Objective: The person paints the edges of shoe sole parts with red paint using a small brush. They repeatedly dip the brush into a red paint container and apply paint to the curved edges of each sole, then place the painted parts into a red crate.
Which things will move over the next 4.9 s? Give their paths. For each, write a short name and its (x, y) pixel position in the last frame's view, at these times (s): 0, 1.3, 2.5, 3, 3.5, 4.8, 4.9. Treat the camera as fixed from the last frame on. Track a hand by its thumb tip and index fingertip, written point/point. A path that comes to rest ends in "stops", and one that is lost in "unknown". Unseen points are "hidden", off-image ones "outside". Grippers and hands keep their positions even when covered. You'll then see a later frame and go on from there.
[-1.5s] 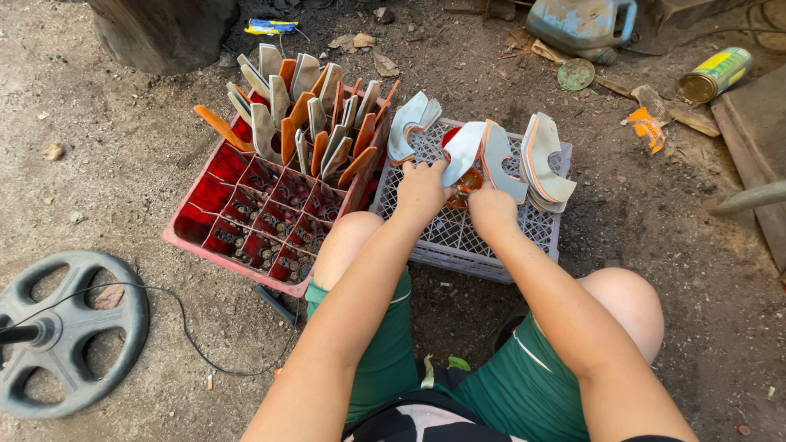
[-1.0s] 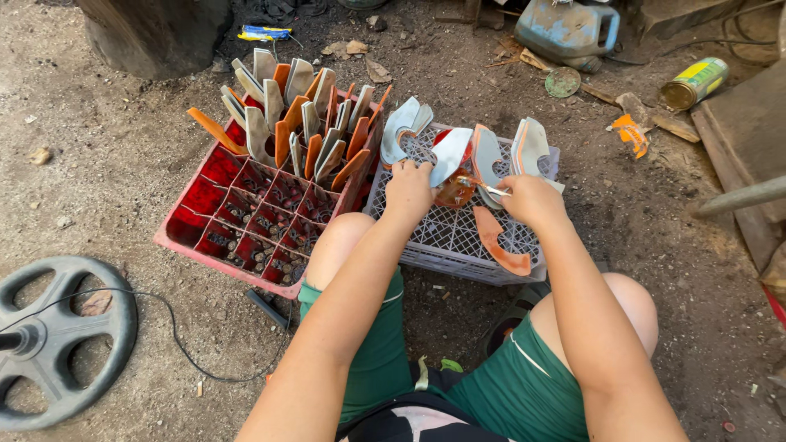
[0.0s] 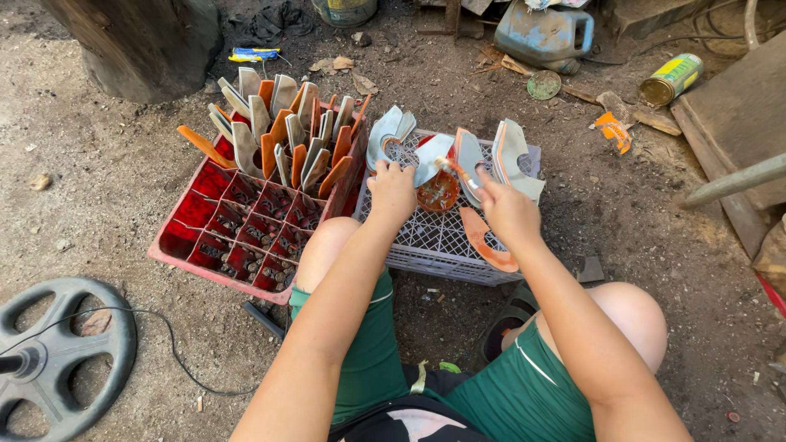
pale curved shoe sole piece: (431, 156) (446, 164) (443, 161) (448, 158) (444, 152) (424, 159) (426, 155)
small stained toothbrush: (465, 177) (468, 170) (490, 168) (482, 166) (504, 152) (452, 166) (466, 163)
left hand: (409, 190)/(411, 173) (420, 197)/(423, 176) (413, 195)/(416, 174) (414, 193)/(422, 171) (428, 195)/(420, 162) (406, 151)/(426, 170) (406, 150)/(428, 171)
right hand: (479, 193)/(477, 176) (475, 188)/(474, 176) (495, 186)/(497, 176) (489, 182)/(491, 173) (508, 170)/(511, 160) (470, 183)/(470, 169) (473, 181)/(473, 170)

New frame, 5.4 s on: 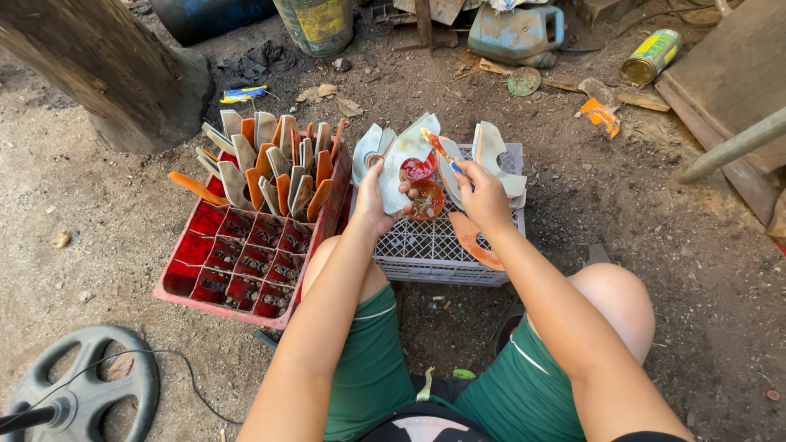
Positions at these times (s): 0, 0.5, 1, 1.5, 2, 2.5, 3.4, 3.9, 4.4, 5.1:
small stained toothbrush: (446, 155) (449, 149) (443, 150) (427, 205) (456, 150) (453, 151) (456, 145) (425, 165) (432, 166) (447, 152)
left hand: (380, 160)/(402, 175) (374, 159)/(401, 175) (365, 156)/(391, 173) (366, 156)/(390, 175) (363, 156)/(389, 174) (373, 154)/(398, 177) (379, 156)/(402, 180) (380, 157)/(402, 182) (369, 153)/(393, 174) (373, 156)/(399, 176)
right hand: (458, 173)/(460, 161) (452, 175)/(450, 163) (452, 179)/(449, 167) (444, 211)/(445, 210) (468, 173)/(469, 160) (461, 176)/(461, 165) (466, 167)/(465, 156) (447, 179)/(443, 165) (451, 182)/(448, 168) (454, 175)/(454, 163)

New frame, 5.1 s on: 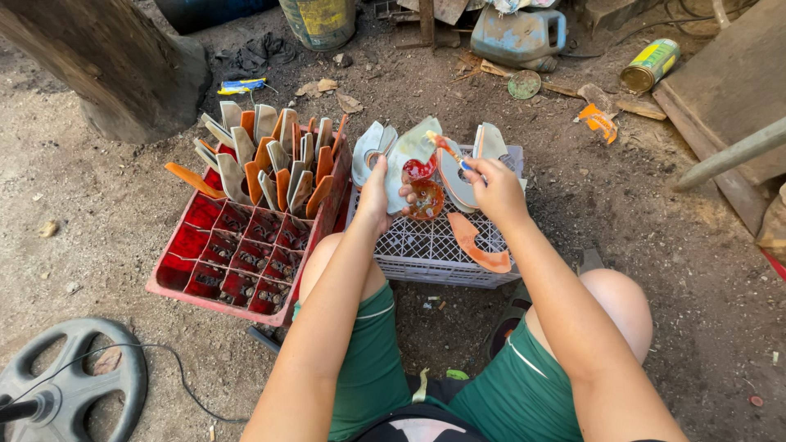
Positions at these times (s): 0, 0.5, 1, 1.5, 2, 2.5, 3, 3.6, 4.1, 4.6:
pale curved shoe sole piece: (404, 153) (408, 154) (402, 146) (405, 142) (405, 148) (399, 145) (403, 142) (418, 148) (453, 184) (411, 170)
small stained toothbrush: (454, 155) (420, 173) (451, 152) (479, 130) (422, 167) (432, 165) (475, 136) (480, 136) (489, 139) (459, 187)
left hand: (380, 156)/(405, 177) (385, 157)/(409, 181) (377, 152)/(402, 173) (378, 152)/(406, 172) (379, 152)/(410, 175) (371, 153)/(402, 176) (374, 152)/(405, 172) (404, 155)/(434, 152) (428, 214)/(446, 163) (390, 211)/(387, 186)
right hand: (461, 178)/(461, 166) (448, 184)/(446, 173) (459, 175)/(459, 165) (488, 155)/(485, 147) (441, 183)/(442, 178) (447, 183)/(449, 174) (487, 156)/(486, 153) (449, 163)/(451, 172) (474, 171)/(475, 171) (468, 202)/(473, 199)

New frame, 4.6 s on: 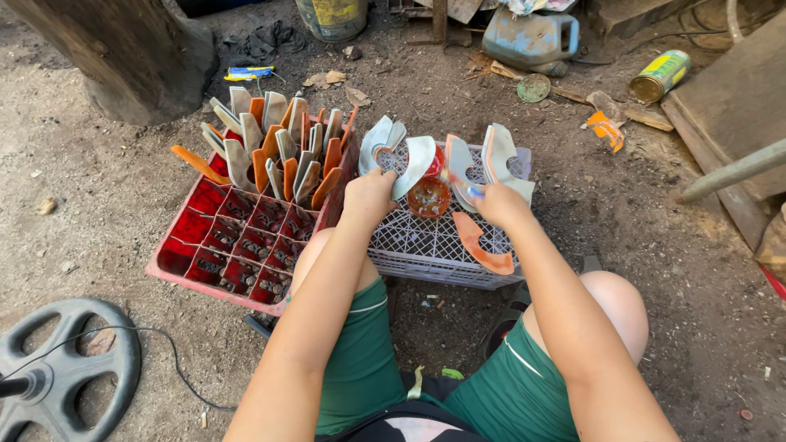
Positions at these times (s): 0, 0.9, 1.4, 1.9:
small stained toothbrush: (464, 185) (428, 205) (422, 208) (447, 220)
right hand: (473, 200)/(478, 197) (442, 210)/(438, 207) (441, 215)/(442, 216) (467, 231)/(461, 223)

